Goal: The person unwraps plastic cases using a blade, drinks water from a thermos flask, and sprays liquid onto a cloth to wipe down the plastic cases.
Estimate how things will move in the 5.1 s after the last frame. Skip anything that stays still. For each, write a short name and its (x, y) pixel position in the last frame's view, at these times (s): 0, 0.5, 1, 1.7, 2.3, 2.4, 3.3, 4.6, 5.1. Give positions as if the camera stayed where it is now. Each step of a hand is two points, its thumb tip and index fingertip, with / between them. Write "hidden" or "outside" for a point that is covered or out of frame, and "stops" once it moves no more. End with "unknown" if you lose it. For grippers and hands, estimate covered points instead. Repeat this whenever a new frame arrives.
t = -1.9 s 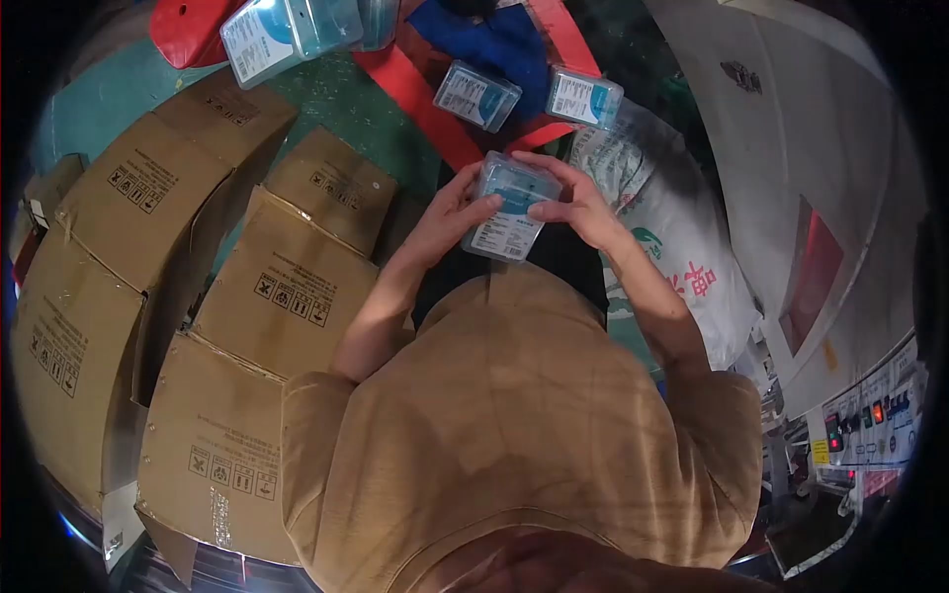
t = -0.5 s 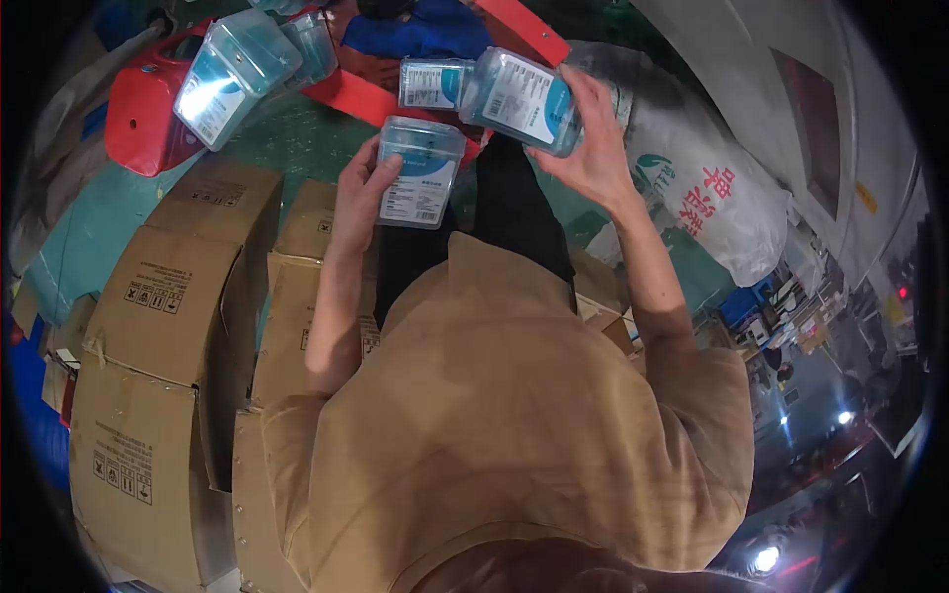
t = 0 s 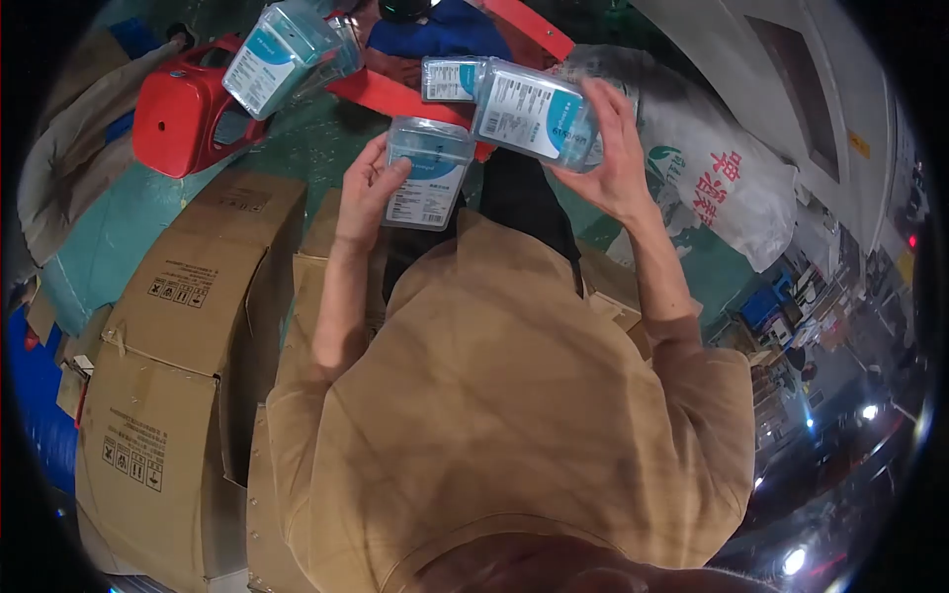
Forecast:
clear plastic case with blue label: (426, 175) (422, 182) (410, 160) (375, 165) (442, 152) (449, 151) (450, 179) (451, 215) (650, 347)
clear plastic case with blue label: (540, 114) (559, 130) (537, 105) (542, 24) stops
clear plastic case with blue label: (452, 80) (452, 80) (452, 80) (452, 80) (452, 80) (452, 80) (452, 80) (545, 128) (722, 342)
left hand: (406, 161)/(405, 130) (395, 169)/(399, 128) (359, 136)/(393, 120) (322, 158)/(351, 140) (407, 137)/(399, 106) (425, 147)/(397, 105) (445, 169)/(442, 131) (434, 195)/(456, 163) (704, 313)/(684, 282)
right hand: (554, 158)/(583, 80) (591, 187)/(586, 112) (606, 117)/(527, 118) (520, 53)/(575, 30) (465, 176)/(474, 94) (472, 171)/(482, 91) (477, 170)/(485, 99) (540, 171)/(572, 101) (715, 343)/(724, 340)

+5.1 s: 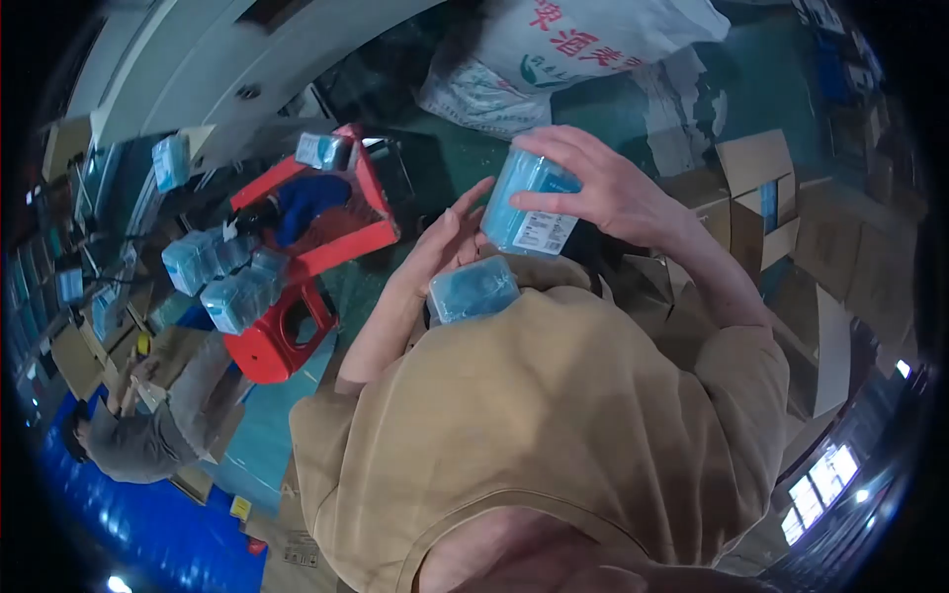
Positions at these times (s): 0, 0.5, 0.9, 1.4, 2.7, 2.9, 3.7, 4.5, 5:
clear plastic case with blue label: (473, 291) (739, 211) (795, 150) (840, 102) hidden (821, 43) (789, 46) (840, 53) (869, 94)
clear plastic case with blue label: (534, 200) (792, 168) (834, 154) (861, 127) hidden (817, 9) (772, 6) hidden hidden
left hand: (455, 212)/(493, 185) (747, 151)/(742, 161) (808, 125)/(794, 143) (851, 114)/(842, 125) unknown
right hand: (564, 201)/(519, 199) (790, 177)/(793, 143) (830, 181)/(837, 162) (830, 174)/(826, 178) unknown

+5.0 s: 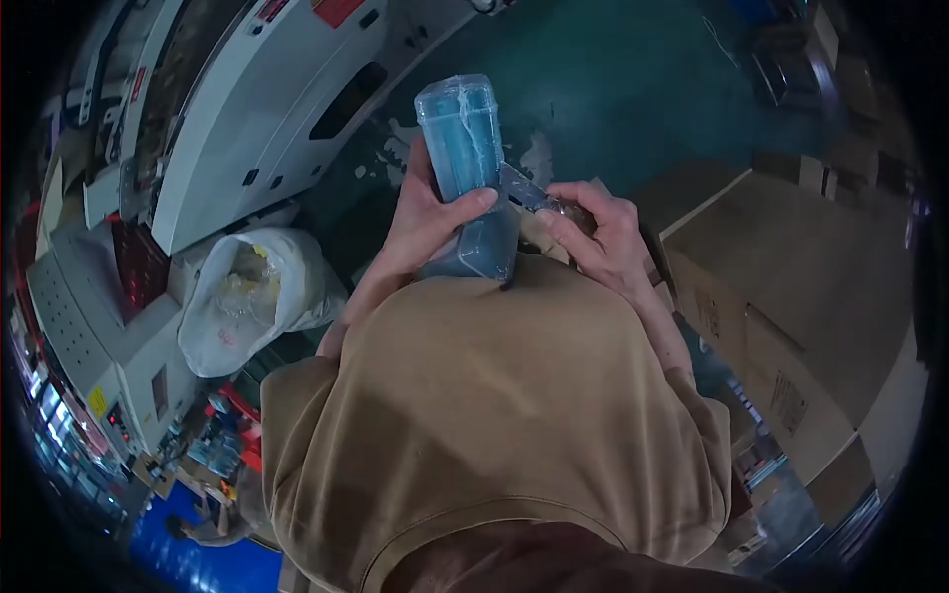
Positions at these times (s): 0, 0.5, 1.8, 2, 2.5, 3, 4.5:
clear plastic case with blue label: (476, 252) (673, 141) (802, 25) (793, 3) hidden hidden hidden
clear plastic case with blue label: (461, 142) (668, 83) outside outside outside hidden hidden
small knife blade: (540, 200) (710, 120) (806, 1) hidden hidden hidden hidden
left hand: (494, 194)/(456, 129) (705, 118)/(666, 59) (803, 17)/outside outside unknown
right hand: (543, 218)/(549, 198) (712, 132)/(711, 127) (806, 2)/(807, 3) unknown

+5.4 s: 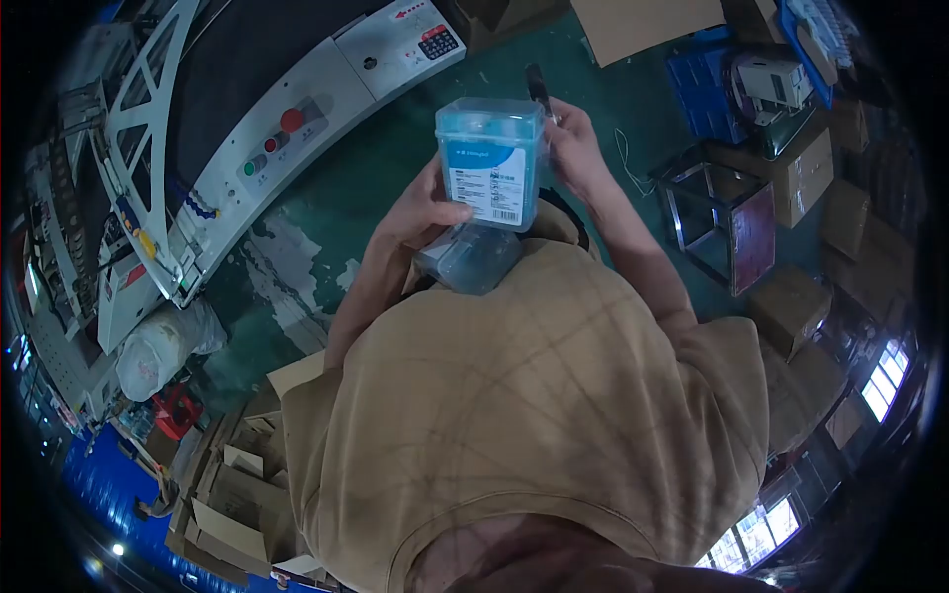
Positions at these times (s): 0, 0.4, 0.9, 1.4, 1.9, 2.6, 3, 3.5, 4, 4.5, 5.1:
clear plastic case with blue label: (470, 258) (443, 254) (441, 226) (597, 31) outside (444, 49) (396, 83) (363, 85) (376, 60) (385, 53) (377, 60)
clear plastic case with blue label: (489, 163) (439, 162) (431, 122) outside outside stops
small knife blade: (540, 93) (496, 136) (506, 196) (608, 70) outside (584, 42) (510, 106) (479, 97) (450, 94) (491, 73) (491, 86)
clear crumpled plastic wrap: (535, 144) (470, 196) (466, 200) (650, 35) outside (560, 35) (494, 119) (461, 118) (437, 119) (463, 89) (461, 93)
left hand: (471, 209)/(479, 147) (388, 180)/(425, 140) (383, 112)/(431, 106) outside outside (365, 47)/(439, 31) (319, 99)/(389, 58) (288, 101)/(364, 38) (346, 69)/(332, 39) (428, 80)/(324, 36) (456, 90)/(310, 58)
right hand: (530, 117)/(518, 116) (480, 145)/(479, 143) (492, 231)/(469, 171) (635, 58)/(630, 9) (663, 9)/outside (583, 66)/(573, 17) (543, 104)/(509, 70) (501, 120)/(472, 82) (473, 110)/(455, 83) (487, 80)/(480, 61) (479, 98)/(471, 64)

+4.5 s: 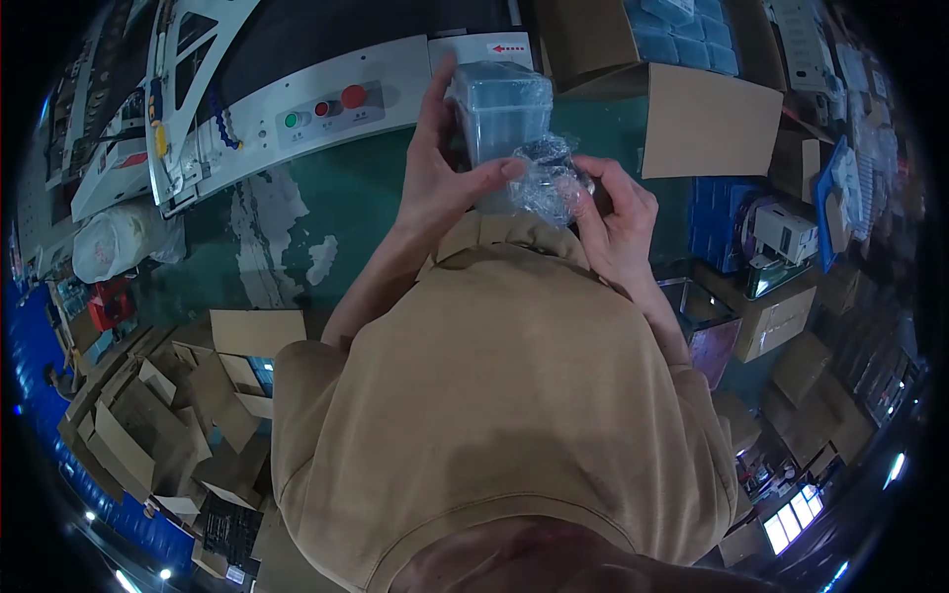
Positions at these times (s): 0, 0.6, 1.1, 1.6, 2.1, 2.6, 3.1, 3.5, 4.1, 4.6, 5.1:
clear plastic case with blue label: (503, 117) (493, 119) (506, 121) (498, 131) (518, 138) (532, 150) (544, 203) (522, 199) (515, 247) (544, 248) (508, 176)
small knife blade: (575, 181) (570, 192) (584, 206) (567, 198) (594, 203) (593, 203) (654, 152) (621, 186) (546, 224) (581, 95) (680, 143)
clear crumpled plastic wrap: (546, 181) (543, 184) (555, 198) (539, 196) (561, 197) (567, 206) (619, 161) (587, 177) (529, 201) (565, 97) (636, 123)
left hand: (530, 169)/(453, 60) (545, 186)/(430, 75) (552, 194)/(438, 89) (535, 183)/(459, 106) (546, 197)/(479, 110) (554, 205)/(497, 112) (559, 249)/(520, 162) (539, 223)/(499, 148) (531, 207)/(537, 210) (538, 278)/(550, 197) (512, 229)/(477, 130)
right hand: (569, 184)/(572, 166) (554, 195)/(566, 166) (558, 202)/(571, 175) (554, 207)/(563, 184) (574, 208)/(588, 185) (577, 205)/(593, 190) (632, 161)/(653, 148) (593, 204)/(604, 152) (568, 206)/(565, 198) (593, 108)/(598, 91) (649, 144)/(647, 138)

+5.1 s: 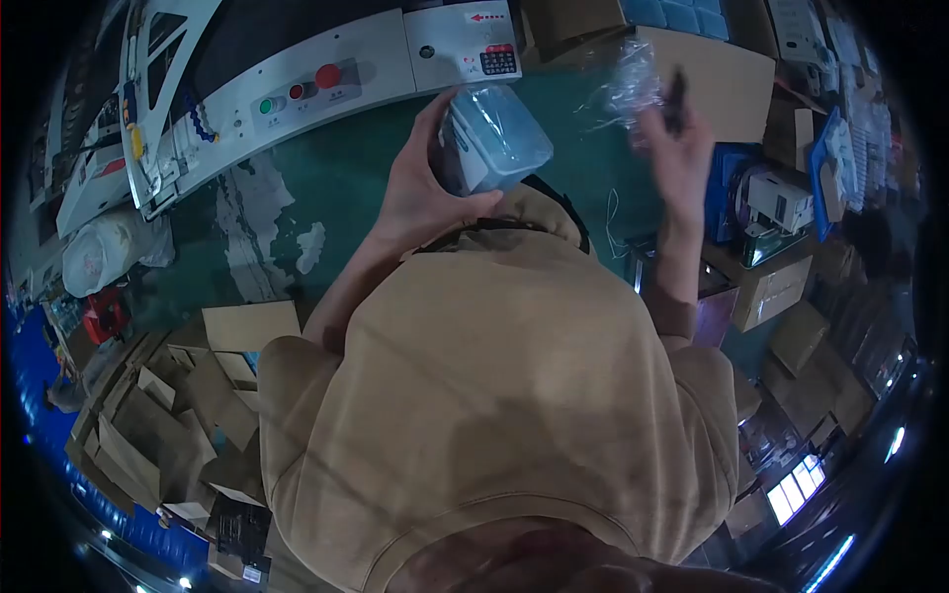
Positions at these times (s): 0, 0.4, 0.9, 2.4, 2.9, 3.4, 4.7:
clear plastic case with blue label: (491, 141) (487, 165) (474, 186) (426, 164) (430, 167) (483, 196) (492, 198)
small knife blade: (675, 101) (543, 135) (525, 139) (510, 159) (603, 167) (555, 199) (514, 271)
clear crumpled plastic wrap: (626, 82) (493, 112) (503, 115) (504, 157) (582, 159) (537, 246) hidden
left hand: (498, 197)/(456, 95) (482, 208)/(463, 125) (469, 231)/(447, 156) (454, 228)/(372, 131) (399, 200)/(422, 143) (464, 186)/(488, 167) (484, 174)/(506, 177)
right hand: (641, 102)/(638, 97) (509, 142)/(528, 135) (512, 144)/(519, 132) (501, 176)/(509, 159) (592, 172)/(593, 160) (516, 208)/(523, 183) (498, 264)/(500, 252)

